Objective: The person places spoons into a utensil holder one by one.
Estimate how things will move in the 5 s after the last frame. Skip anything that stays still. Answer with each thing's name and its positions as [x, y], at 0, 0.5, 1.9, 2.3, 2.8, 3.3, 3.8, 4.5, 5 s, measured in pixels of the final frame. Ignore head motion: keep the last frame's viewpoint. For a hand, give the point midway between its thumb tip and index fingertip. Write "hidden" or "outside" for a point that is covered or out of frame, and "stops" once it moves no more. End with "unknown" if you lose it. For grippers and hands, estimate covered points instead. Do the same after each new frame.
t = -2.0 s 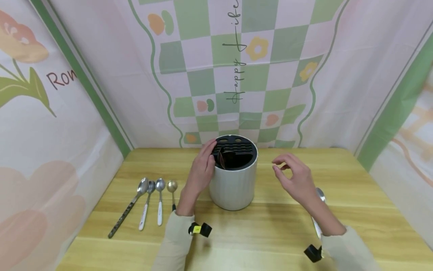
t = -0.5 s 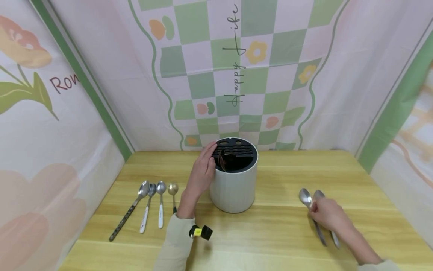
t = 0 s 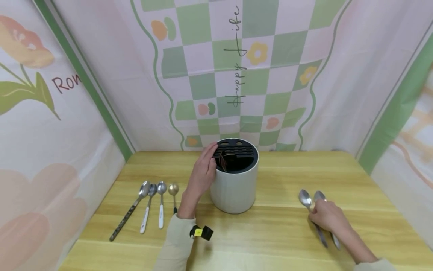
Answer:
silver metal spoon: [313, 217] [311, 217] [308, 201] [306, 194] [303, 187] [301, 178] [294, 171] [286, 157] [275, 145]
right hand: [323, 220] [321, 219] [316, 201] [314, 195] [311, 188] [309, 180] [303, 171] [294, 158] [283, 147]

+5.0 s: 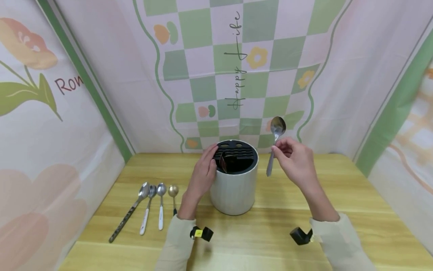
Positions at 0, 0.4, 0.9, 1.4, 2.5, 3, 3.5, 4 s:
silver metal spoon: [274, 146] [269, 138] [263, 136] [259, 140] [250, 150] [252, 154] hidden hidden
right hand: [282, 149] [278, 141] [273, 138] [269, 140] [262, 155] [262, 155] [263, 157] [277, 162]

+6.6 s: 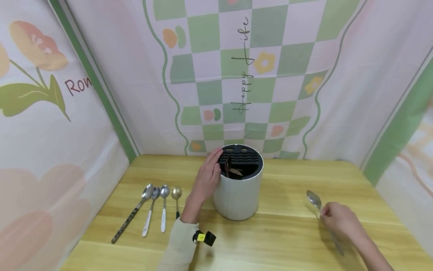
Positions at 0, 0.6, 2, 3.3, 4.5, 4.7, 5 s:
silver metal spoon: hidden [310, 193] [282, 155] [264, 143] [255, 154] [254, 154] [256, 159]

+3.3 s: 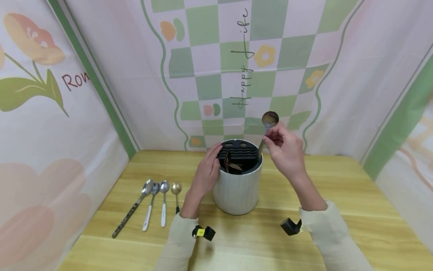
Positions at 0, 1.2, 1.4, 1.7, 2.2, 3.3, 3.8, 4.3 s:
silver metal spoon: [264, 138] [254, 149] [254, 150] [255, 154] hidden hidden hidden hidden
right hand: [275, 138] [265, 153] [264, 154] [264, 154] [263, 158] [260, 146] stops

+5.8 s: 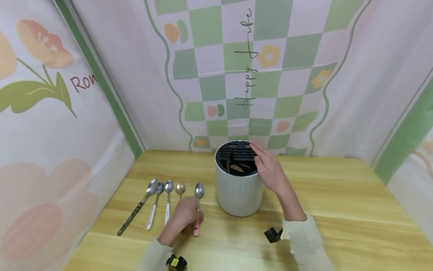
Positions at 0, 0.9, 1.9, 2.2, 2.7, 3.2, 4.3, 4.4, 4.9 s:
pink-handled spoon: [198, 209] [200, 188] [202, 176] [203, 170] [205, 162] [206, 154] [215, 143] [216, 144] [218, 151]
left hand: [209, 217] [210, 194] [213, 182] [215, 177] [218, 169] [219, 160] [228, 149] [229, 150] [231, 155]

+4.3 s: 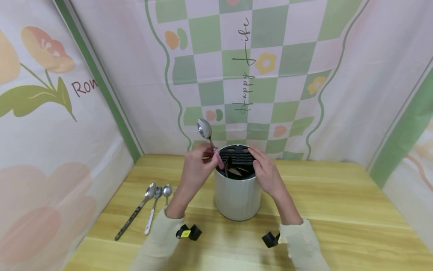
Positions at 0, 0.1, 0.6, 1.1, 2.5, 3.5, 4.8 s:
pink-handled spoon: [213, 146] [214, 147] [216, 154] [219, 161] [242, 163] stops
left hand: [226, 153] [227, 153] [229, 158] [229, 160] [207, 176] [193, 201] [191, 215]

